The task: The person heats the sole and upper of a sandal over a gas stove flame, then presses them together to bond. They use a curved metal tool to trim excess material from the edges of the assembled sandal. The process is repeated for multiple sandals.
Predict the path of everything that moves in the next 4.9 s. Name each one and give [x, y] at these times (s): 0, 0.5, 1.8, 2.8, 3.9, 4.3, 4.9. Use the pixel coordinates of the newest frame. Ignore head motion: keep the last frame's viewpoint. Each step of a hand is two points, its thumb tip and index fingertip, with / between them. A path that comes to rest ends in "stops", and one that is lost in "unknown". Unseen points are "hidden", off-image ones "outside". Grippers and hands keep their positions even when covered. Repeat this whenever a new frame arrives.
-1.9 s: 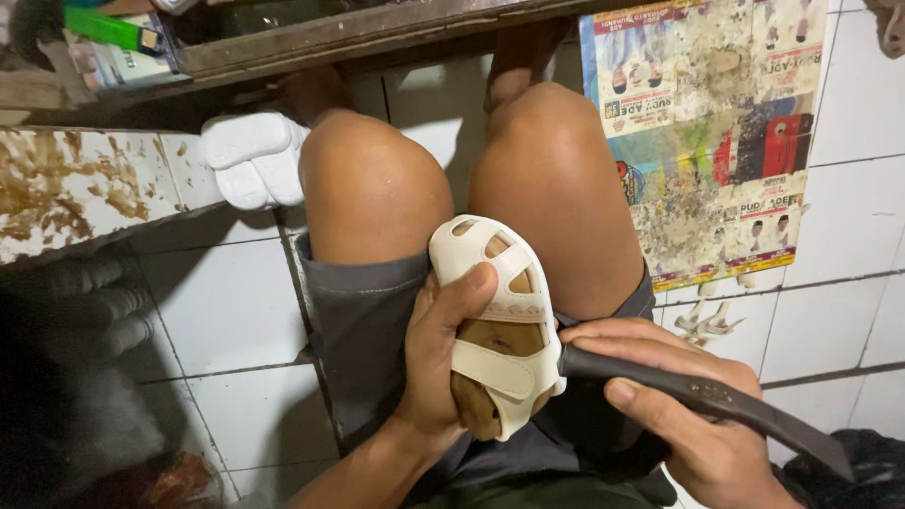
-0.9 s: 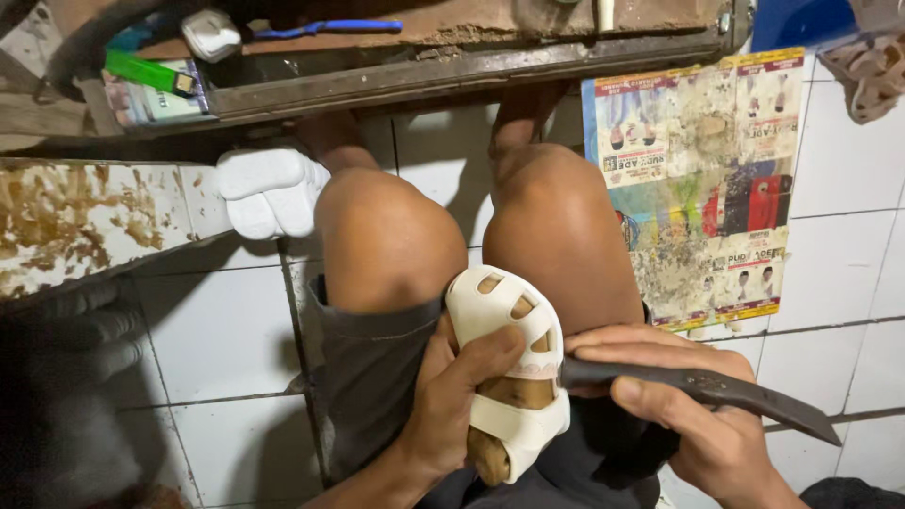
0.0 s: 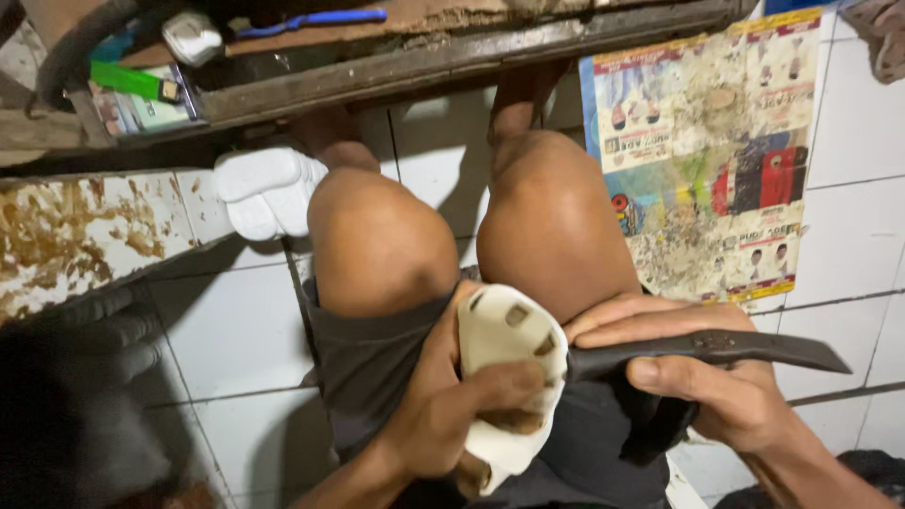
cream sandal with white sole on a last: [509, 382] [521, 372] [471, 400] [475, 324] [504, 341] [486, 368] [487, 359]
curved dark metal tool: [700, 351] [718, 342] [752, 342] [689, 419] [705, 392] [700, 417] [683, 367]
left hand: [525, 373]/[517, 329] [550, 396]/[533, 346] outside/[343, 261] [503, 328]/[394, 251] [573, 403]/[484, 267] [468, 384]/[474, 278] [487, 357]/[498, 277]
right hand: [642, 374]/[587, 350] [644, 379]/[594, 343] [736, 341]/[648, 311] [638, 413]/[583, 368] [628, 410]/[593, 372] [624, 430]/[591, 393] [590, 374]/[561, 336]

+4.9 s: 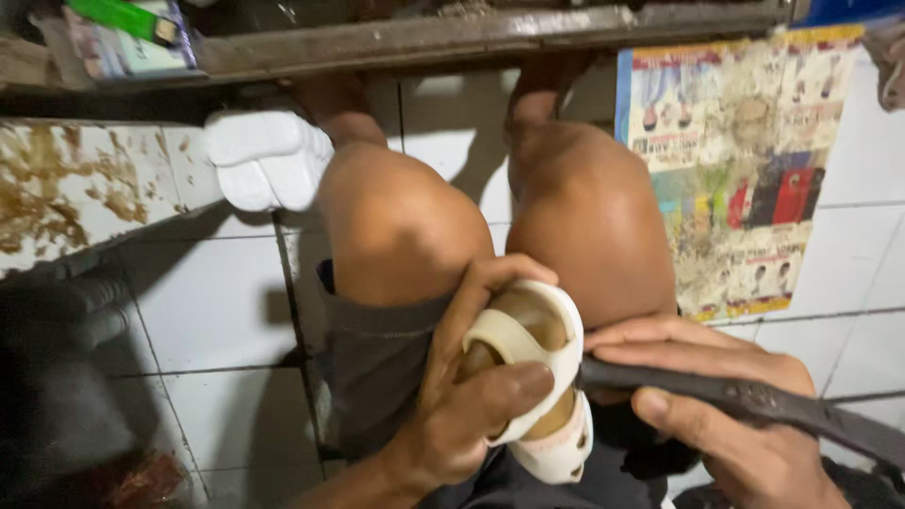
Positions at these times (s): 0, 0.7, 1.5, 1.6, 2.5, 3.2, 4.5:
cream sandal with white sole on a last: [529, 375] [540, 398] [591, 459] [598, 462] [693, 480] [652, 453] [562, 357]
curved dark metal tool: [742, 400] [745, 396] [702, 235] [694, 240] [862, 374] [862, 374] [794, 459]
left hand: [534, 375]/[541, 284] [541, 401]/[550, 300] outside/[594, 335] outside/[603, 367] outside/[743, 394] outside/[650, 355] [570, 393]/[481, 256]
right hand: [634, 396]/[601, 352] [658, 406]/[608, 360] [687, 244]/[706, 218] [676, 240]/[701, 215] outside/[763, 474] [683, 478]/[674, 330] [696, 427]/[652, 378]

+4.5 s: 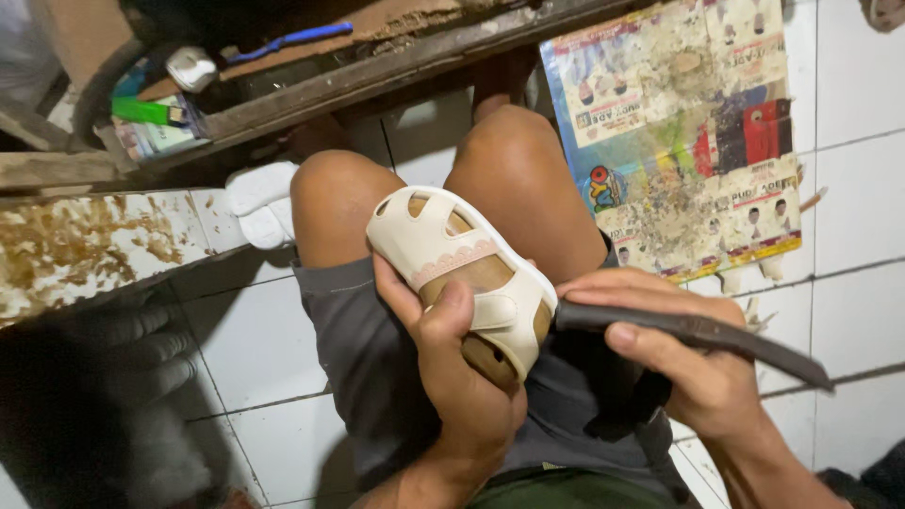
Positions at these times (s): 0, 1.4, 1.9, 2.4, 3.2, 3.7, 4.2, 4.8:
cream sandal with white sole on a last: [464, 280] [454, 272] [448, 266] [517, 330] [590, 299] [687, 140] [683, 142] [615, 180]
curved dark metal tool: [686, 334] [659, 316] [637, 302] [676, 218] [686, 237] stops
left hand: [450, 294]/[396, 217] [451, 300]/[403, 214] [447, 293]/[399, 205] [538, 355]/[476, 280] [612, 281]/[565, 228] [592, 282]/[574, 211] [574, 269]/[583, 223] [633, 174]/[640, 167]
right hand: [621, 336]/[584, 304] [592, 344]/[559, 311] [568, 315]/[546, 284] [651, 213]/[649, 179] [583, 342]/[643, 290] [672, 150]/[716, 136] [678, 162]/[701, 153] [651, 225]/[583, 228]

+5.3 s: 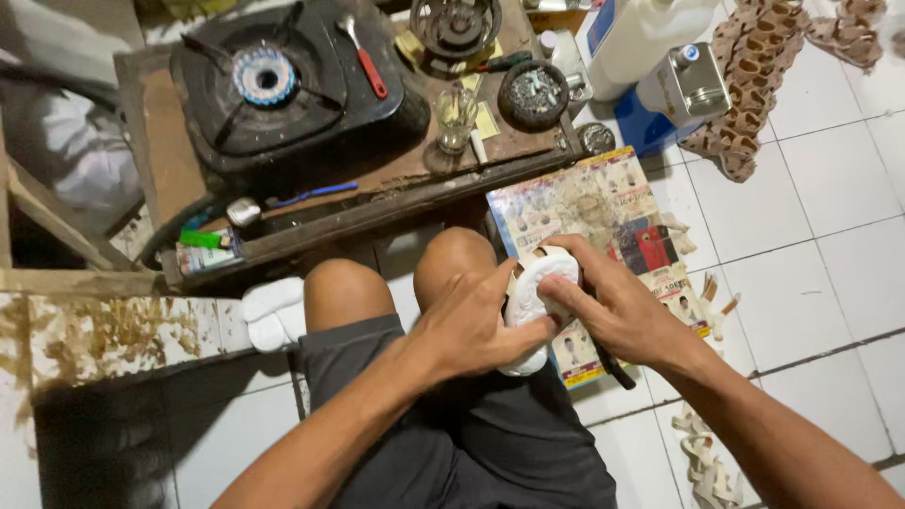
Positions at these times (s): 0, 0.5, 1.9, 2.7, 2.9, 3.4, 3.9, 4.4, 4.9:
cream sandal with white sole on a last: [537, 304] [517, 318] [514, 446] [296, 434] outside outside outside stops
cream sandal upper on a brown last: hidden hidden hidden outside outside [245, 222] [380, 205] [387, 210] [351, 130]
left hand: [545, 326]/[526, 285] [513, 366]/[463, 228] outside/[524, 393] [260, 501]/[221, 411] outside/[75, 504] outside outside outside [286, 276]/[287, 267]
right hand: [544, 280]/[537, 245] [529, 374]/[546, 322] outside/[511, 346] [174, 371]/[67, 331] [13, 432]/outside [256, 202]/[233, 148] [387, 153]/[355, 178] [388, 153]/[353, 178] [363, 63]/[323, 96]

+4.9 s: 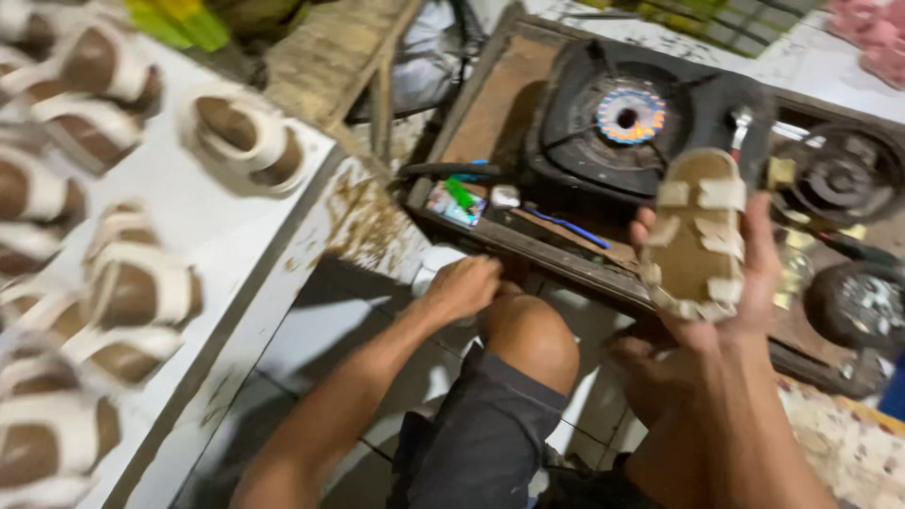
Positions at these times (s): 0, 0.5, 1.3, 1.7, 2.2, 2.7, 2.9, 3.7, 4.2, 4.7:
cream sandal upper on a brown last: [696, 236] [699, 226] [706, 227] [732, 231] [735, 210] [708, 161] [705, 151] [726, 157] [673, 105] [602, 52]
white rubber sole: [459, 271] [464, 277] [460, 225] [657, 73] [636, 89] [629, 75] [578, 49] [632, 100] [589, 96] [577, 235]
left hand: [497, 274]/[502, 266] [456, 277]/[474, 251] [466, 232]/[478, 215] [670, 96]/[659, 29] [647, 111]/[633, 50] [650, 90]/outside [599, 45]/[580, 22] [638, 124]/[621, 50] [596, 64]/[589, 53] [551, 180]/[592, 181]
right hand: [775, 197]/[696, 189] [774, 191]/[698, 172] [786, 200]/[720, 172] [804, 212]/[746, 178] [803, 181]/[744, 159] [758, 126]/[713, 121] [758, 113]/[709, 111] [778, 122]/[753, 125] [687, 85]/[697, 78] [599, 80]/[616, 34]

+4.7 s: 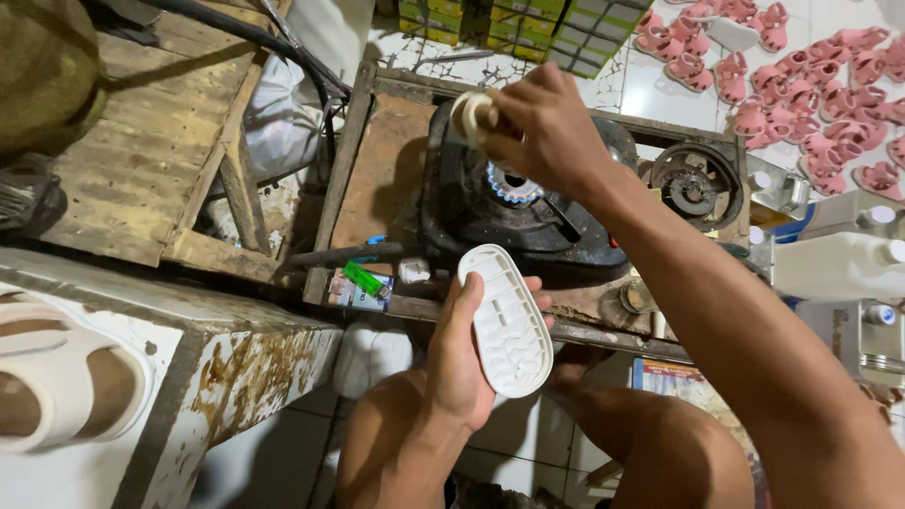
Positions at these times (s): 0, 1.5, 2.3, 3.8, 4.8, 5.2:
cream sandal upper on a brown last: [478, 120] [495, 134] [638, 371] outside outside outside
white rubber sole: [505, 320] [516, 319] [486, 392] outside outside outside
left hand: [468, 279]/[507, 266] [479, 271]/[521, 262] [430, 352]/[484, 318] outside outside outside
right hand: [482, 148]/[487, 101] [478, 115]/[504, 110] [701, 332]/[618, 306] outside outside outside

